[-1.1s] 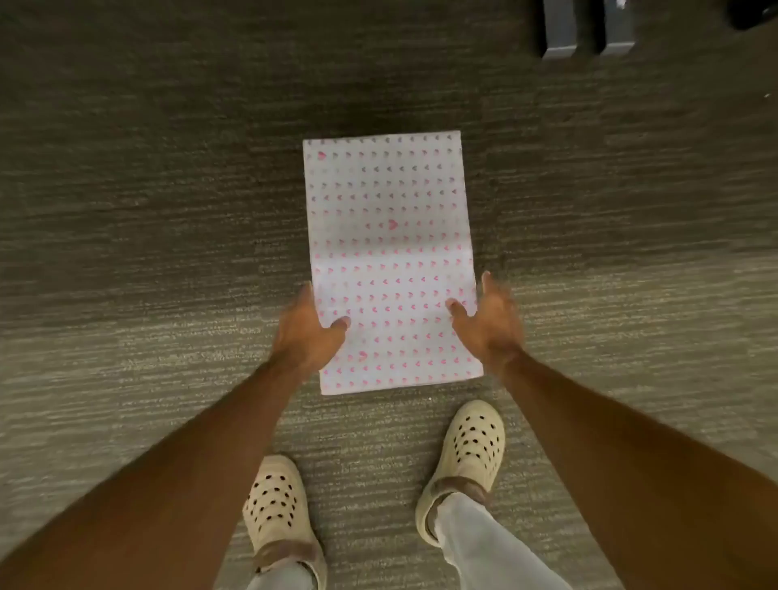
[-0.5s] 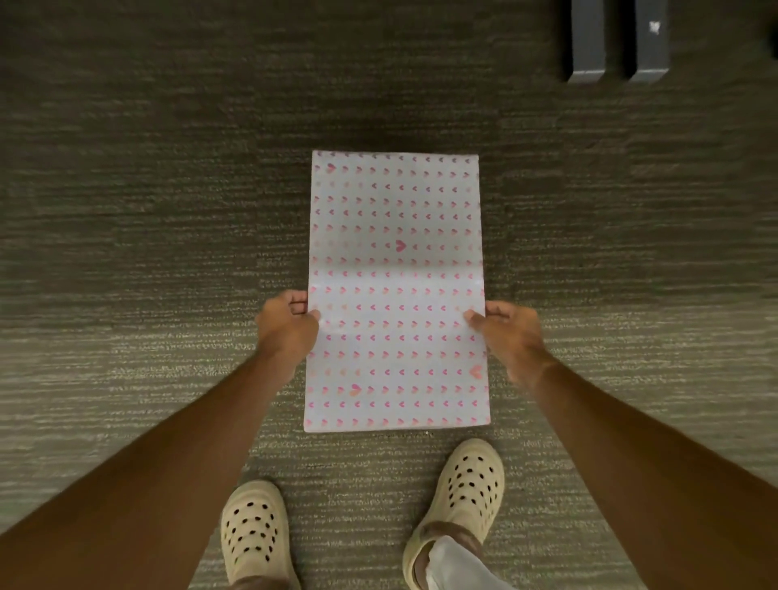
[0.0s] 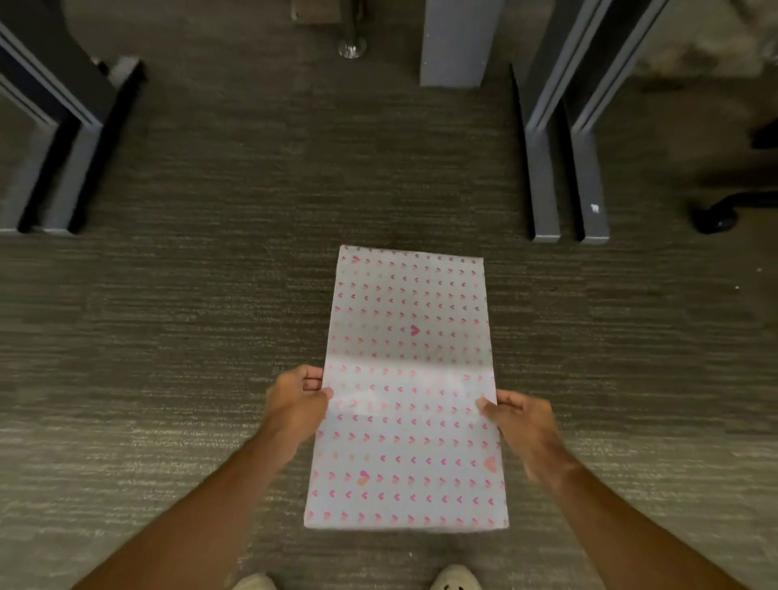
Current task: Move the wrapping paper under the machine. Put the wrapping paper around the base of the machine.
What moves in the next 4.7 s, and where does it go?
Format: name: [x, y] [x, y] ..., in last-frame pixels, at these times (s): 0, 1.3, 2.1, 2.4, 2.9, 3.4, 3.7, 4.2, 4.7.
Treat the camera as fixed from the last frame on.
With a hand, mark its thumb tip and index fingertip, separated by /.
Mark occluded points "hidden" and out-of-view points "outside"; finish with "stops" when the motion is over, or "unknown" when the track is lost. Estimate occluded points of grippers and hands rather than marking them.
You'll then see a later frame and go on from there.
box wrapped in heart-patterned paper: [410, 384] [429, 183] [427, 164] [427, 171] stops
left hand: [331, 382]/[329, 372] [372, 174]/[375, 176] [373, 159]/[377, 161] [373, 166]/[378, 166] [395, 167]/[376, 159] [424, 164]/[403, 111] [427, 164]/[406, 110] [427, 164]/[406, 110] [401, 178]/[377, 138]
right hand: [480, 400]/[479, 397] [474, 182]/[483, 185] [466, 162]/[478, 159] [469, 170]/[478, 170] [463, 164]/[471, 172] [440, 159]/[469, 114] [441, 159]/[472, 111] [443, 159]/[474, 111] [461, 167]/[479, 140]

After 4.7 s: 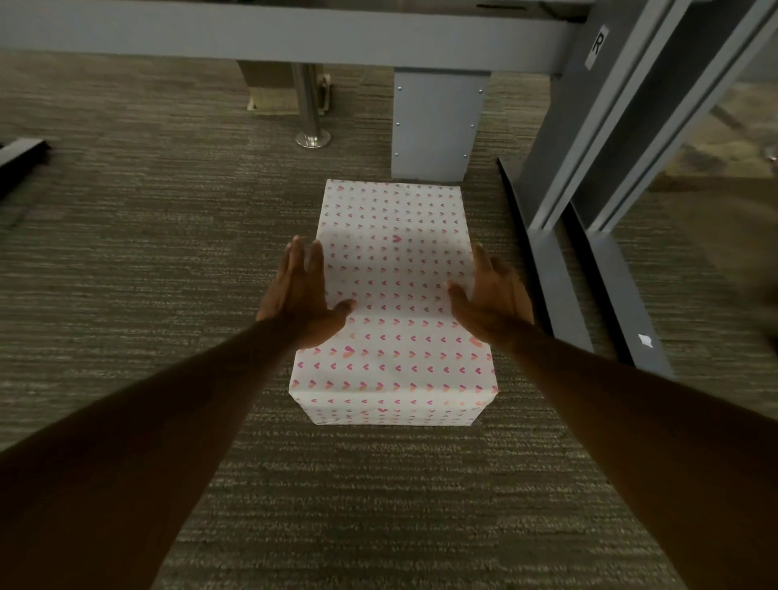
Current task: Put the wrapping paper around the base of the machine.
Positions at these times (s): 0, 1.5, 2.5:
box wrapped in heart-patterned paper: [394, 298] [485, 272] [498, 280]
left hand: [352, 301]/[314, 239] [409, 262]/[411, 259] [424, 269]/[417, 264]
right hand: [447, 285]/[474, 245] [540, 260]/[549, 259] [555, 265]/[562, 265]

